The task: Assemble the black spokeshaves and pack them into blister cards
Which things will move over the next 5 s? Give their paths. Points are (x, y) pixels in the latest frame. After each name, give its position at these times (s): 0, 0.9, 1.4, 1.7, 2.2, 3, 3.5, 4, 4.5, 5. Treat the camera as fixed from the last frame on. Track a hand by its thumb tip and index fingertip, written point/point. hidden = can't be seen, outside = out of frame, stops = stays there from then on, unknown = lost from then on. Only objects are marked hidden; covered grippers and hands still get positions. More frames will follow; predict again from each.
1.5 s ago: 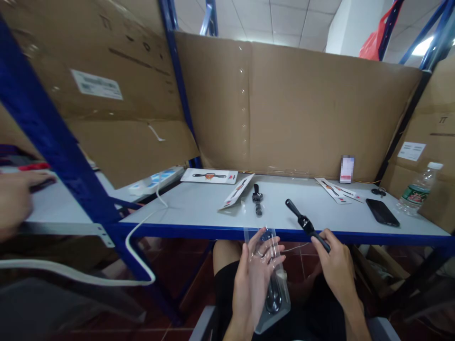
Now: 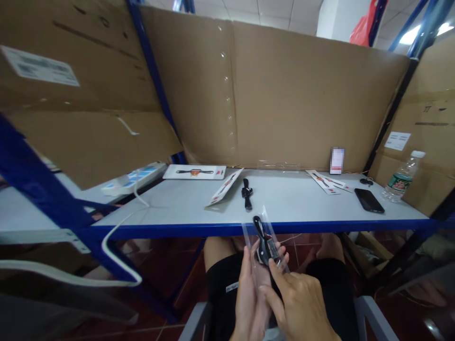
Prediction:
clear plastic blister shell: (264, 254) (253, 261) (253, 262) (249, 261) (234, 259) (256, 266) (243, 274) (256, 269) stops
black spokeshave: (267, 251) (254, 254) (253, 250) (248, 250) (235, 249) (259, 251) (256, 263) (264, 263) stops
printed backing card: (323, 182) (326, 199) (325, 206) (332, 233) (327, 237) (321, 229) (341, 238) (367, 235) (371, 234) (351, 242)
left hand: (254, 246)/(264, 238) (232, 246)/(247, 236) (234, 245)/(246, 235) (227, 246)/(241, 235) (210, 250)/(226, 235) (247, 244)/(253, 226) (256, 240)/(272, 229) (260, 240)/(286, 241) (260, 240)/(286, 244) (260, 239)/(283, 238)
right hand: (261, 286)/(265, 262) (323, 222)/(326, 213) (339, 226)/(329, 214) (355, 247)/(354, 246) (351, 249)/(350, 249) (338, 253)/(338, 244) (374, 244)/(374, 245) (400, 242)/(408, 244) (406, 232)/(416, 230) (415, 250)/(397, 250)

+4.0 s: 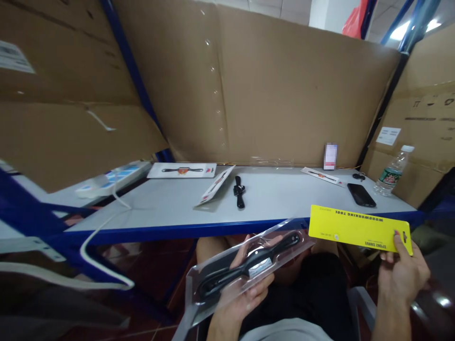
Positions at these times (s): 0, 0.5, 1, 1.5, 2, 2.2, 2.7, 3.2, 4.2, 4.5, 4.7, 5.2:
clear plastic blister shell: (249, 268) (248, 267) (247, 266) (245, 266) (247, 269) (247, 269) (249, 272) (235, 282) (169, 244) (158, 252) (194, 238) (165, 246)
black spokeshave: (256, 262) (255, 263) (254, 261) (254, 261) (255, 265) (255, 264) (259, 266) (238, 278) (175, 242) (164, 246) (200, 234) (170, 240)
printed backing card: (360, 229) (364, 228) (344, 236) (348, 251) (350, 226) (348, 229) (344, 227) (305, 247) (238, 273) (224, 286) (245, 285) (224, 282)
left hand: (252, 238)/(279, 238) (252, 239)/(280, 241) (253, 237)/(276, 235) (251, 236)/(276, 236) (252, 238)/(281, 242) (253, 238)/(282, 242) (256, 240)/(283, 244) (261, 246)/(272, 260) (177, 266)/(213, 234) (151, 281)/(202, 239) (196, 262)/(234, 238) (166, 272)/(211, 240)
right hand: (390, 235)/(399, 236) (396, 225)/(406, 223) (405, 242)/(388, 243) (384, 236)/(395, 230) (388, 215)/(397, 214) (384, 212)/(393, 210) (375, 207)/(382, 202) (343, 220)/(346, 211) (279, 293)/(281, 265) (286, 299)/(277, 280) (304, 298)/(295, 275) (282, 278)/(275, 296)

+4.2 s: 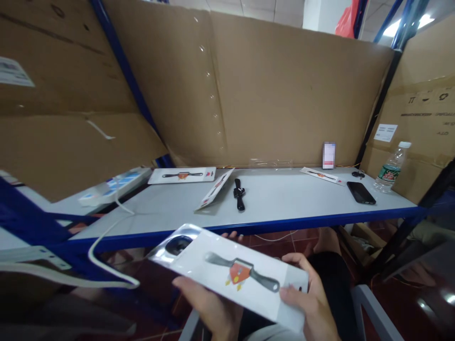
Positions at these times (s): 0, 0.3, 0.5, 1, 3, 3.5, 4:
clear plastic blister shell: (171, 248) (160, 256) (195, 242) (166, 250) hidden hidden hidden
black spokeshave: (176, 246) (166, 250) (201, 238) (172, 244) hidden hidden hidden
printed backing card: (238, 275) (226, 287) (247, 285) (228, 282) (205, 278) (202, 279) (251, 261)
left hand: (179, 270)/(213, 237) (154, 285)/(203, 243) (197, 265)/(234, 241) (168, 276)/(212, 242) unknown
right hand: (280, 293)/(282, 265) (287, 298)/(278, 280) (304, 297)/(295, 275) (283, 278)/(276, 296) (266, 302)/(258, 318) (266, 290)/(267, 310) (292, 285)/(286, 290)

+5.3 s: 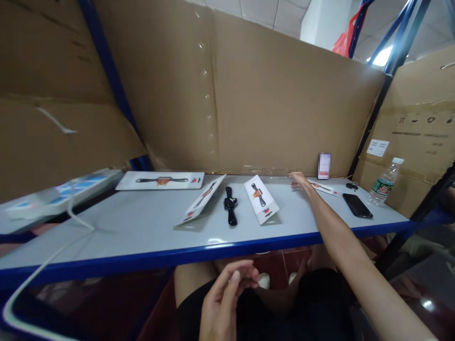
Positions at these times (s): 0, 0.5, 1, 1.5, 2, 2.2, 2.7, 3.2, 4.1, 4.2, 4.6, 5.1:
clear plastic blister shell: (269, 172) (276, 170) (324, 154) (276, 297) (196, 312) (192, 318) (199, 322) (240, 292) (288, 314) (276, 314) (255, 298) (249, 301)
black spokeshave: (230, 205) (230, 205) (230, 205) (230, 205) (230, 202) (233, 202) (246, 197) (281, 298) (276, 287) (266, 290) (246, 284) (239, 280)
printed backing card: (321, 188) (321, 188) (321, 188) (321, 188) (321, 188) (321, 188) (321, 188) (321, 188) (321, 188) (321, 188) (316, 186) (316, 201)
left hand: (239, 268)/(248, 264) (247, 268)/(254, 265) (226, 269)/(224, 247) (260, 272)/(278, 246) (156, 275)/(189, 242) (153, 275)/(192, 240) (162, 273)/(201, 241) (228, 258)/(255, 247) (269, 268)/(295, 267) (263, 268)/(285, 263) (241, 268)/(256, 247) (233, 263)/(250, 246)
right hand: (289, 176)/(287, 175) (295, 166)/(293, 167) (369, 134)/(360, 115) (288, 225)/(278, 218) (228, 215)/(233, 213) (236, 212)/(244, 213) (254, 208)/(252, 212) (304, 286)/(296, 289) (282, 239)/(277, 224) (295, 228)/(289, 218) (320, 194)/(324, 193) (319, 218)/(319, 214)

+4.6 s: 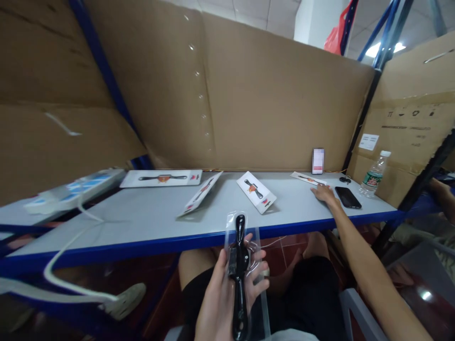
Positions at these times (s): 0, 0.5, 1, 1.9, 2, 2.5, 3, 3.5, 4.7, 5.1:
clear plastic blister shell: (245, 273) (241, 275) (231, 272) (118, 316) (113, 320) (105, 326) (106, 324) (106, 325) (126, 312) (106, 322)
black spokeshave: (239, 264) (232, 262) (225, 262) (108, 318) (103, 322) (98, 327) (105, 323) (105, 325) (125, 311) (114, 320)
printed backing card: (310, 180) (308, 194) (308, 199) (312, 268) (309, 268) (289, 297) (290, 299) (292, 297) (294, 286) (279, 289)
left hand: (234, 251)/(250, 234) (227, 247)/(244, 234) (219, 251)/(231, 234) outside/(101, 279) outside/(93, 284) outside/(97, 290) outside/(103, 285) outside/(102, 288) (64, 339)/(121, 277) outside/(115, 285)
right hand: (313, 187)/(318, 187) (310, 209)/(311, 206) (325, 218)/(321, 213) (344, 267)/(336, 249) (342, 268)/(333, 252) (326, 287)/(318, 275) (322, 285)/(318, 278) (324, 277)/(321, 272) (324, 260)/(323, 259) (312, 262)/(307, 252)

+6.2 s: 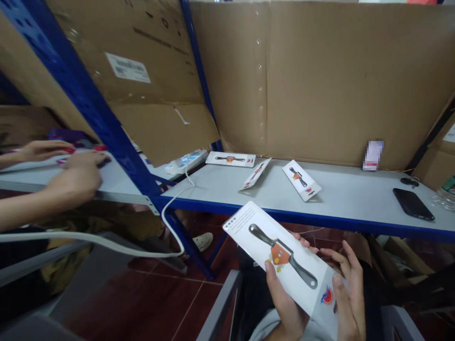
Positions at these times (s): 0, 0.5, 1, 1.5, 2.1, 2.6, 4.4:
printed backing card: (301, 180) (301, 180) (301, 180) (301, 180) (301, 180) (301, 180) (318, 177)
printed backing card: (283, 258) (285, 257) (262, 246) (263, 248) (258, 246) (273, 245) (328, 177)
packaged spokeshave blister card: (256, 174) (256, 174) (256, 174) (256, 174) (256, 174) (256, 174) (305, 173)
left hand: (264, 257)/(292, 238) (269, 255)/(296, 240) (238, 247)/(269, 226) (238, 245)/(269, 227) (241, 248)/(263, 225) (257, 240)/(284, 229) (307, 189)/(308, 183)
right hand: (338, 271)/(344, 244) (339, 276)/(347, 249) (334, 261)/(312, 275) (314, 299)/(299, 313) (311, 287)/(298, 301) (311, 291)/(300, 290) (325, 192)/(323, 192)

